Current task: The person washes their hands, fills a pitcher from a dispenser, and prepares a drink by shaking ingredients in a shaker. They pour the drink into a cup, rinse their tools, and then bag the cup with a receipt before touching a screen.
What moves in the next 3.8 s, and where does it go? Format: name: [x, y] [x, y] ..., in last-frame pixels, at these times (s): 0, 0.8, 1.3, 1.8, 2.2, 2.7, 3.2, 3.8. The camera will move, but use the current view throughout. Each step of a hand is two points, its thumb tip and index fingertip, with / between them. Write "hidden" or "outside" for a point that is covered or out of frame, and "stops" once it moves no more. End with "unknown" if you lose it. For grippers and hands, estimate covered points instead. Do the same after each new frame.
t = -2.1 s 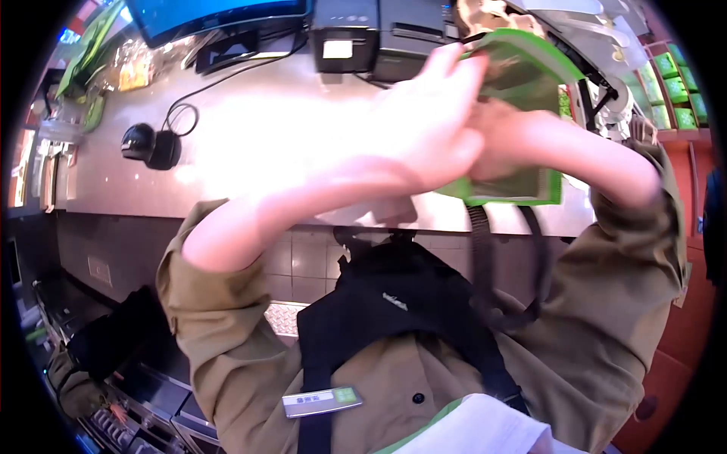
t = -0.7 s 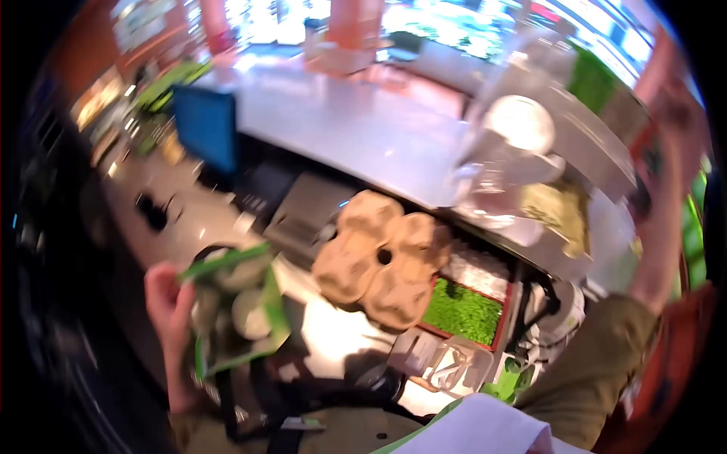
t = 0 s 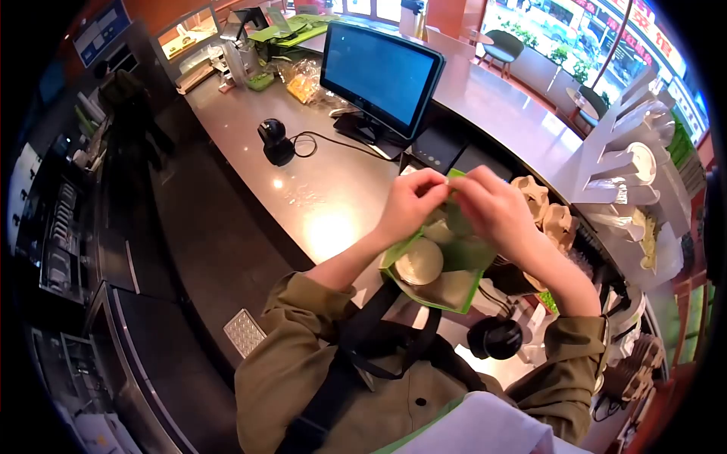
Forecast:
left hand: [444, 186]/[446, 187] [434, 180]/[439, 176] [324, 249]/[406, 197] [370, 257]/[401, 237] [412, 225]/[416, 217] [422, 218]/[421, 194] [422, 212]/[437, 194] [421, 231]/[429, 213]
right hand: [465, 204]/[462, 192] [622, 268]/[621, 264] [573, 304]/[577, 305] [433, 293]/[443, 270] [465, 261]/[469, 250] [478, 245]/[495, 235] [485, 240]/[489, 223] [460, 245]/[481, 232]

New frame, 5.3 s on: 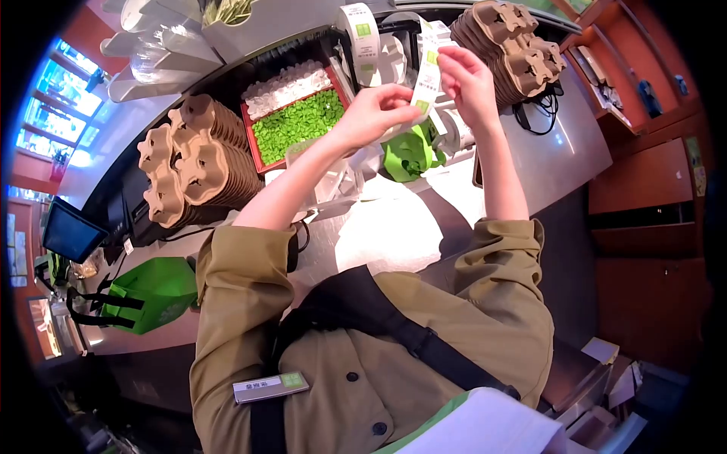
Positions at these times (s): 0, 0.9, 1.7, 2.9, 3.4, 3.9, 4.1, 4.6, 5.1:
green insulated bag with black handles: [151, 293] [151, 293] [151, 293] [145, 276] [76, 197] [91, 102] [108, 97] [95, 114] [84, 131]
printed paper receipt: hidden hidden [210, 262] [147, 331] [49, 281] [48, 161] [58, 147] [50, 168] [44, 190]
white and green sticker: [427, 82] hidden [160, 223] [116, 314] [35, 171] [63, 69] [80, 61] [68, 87] [59, 110]
sticker roll backing strip: [425, 74] [379, 93] hidden hidden hidden hidden hidden hidden hidden
left hand: [418, 113]/[418, 102] [310, 161]/[298, 129] [195, 265]/[191, 230] [121, 309]/[89, 315] [60, 270]/[53, 263] [61, 254]/[48, 247] [61, 254]/[48, 246] [61, 253]/[48, 245] [66, 255]/[55, 247]
right hand: [441, 57]/[437, 50] [566, 68]/[557, 59] [241, 296]/[180, 237] [111, 305]/[108, 294] unknown

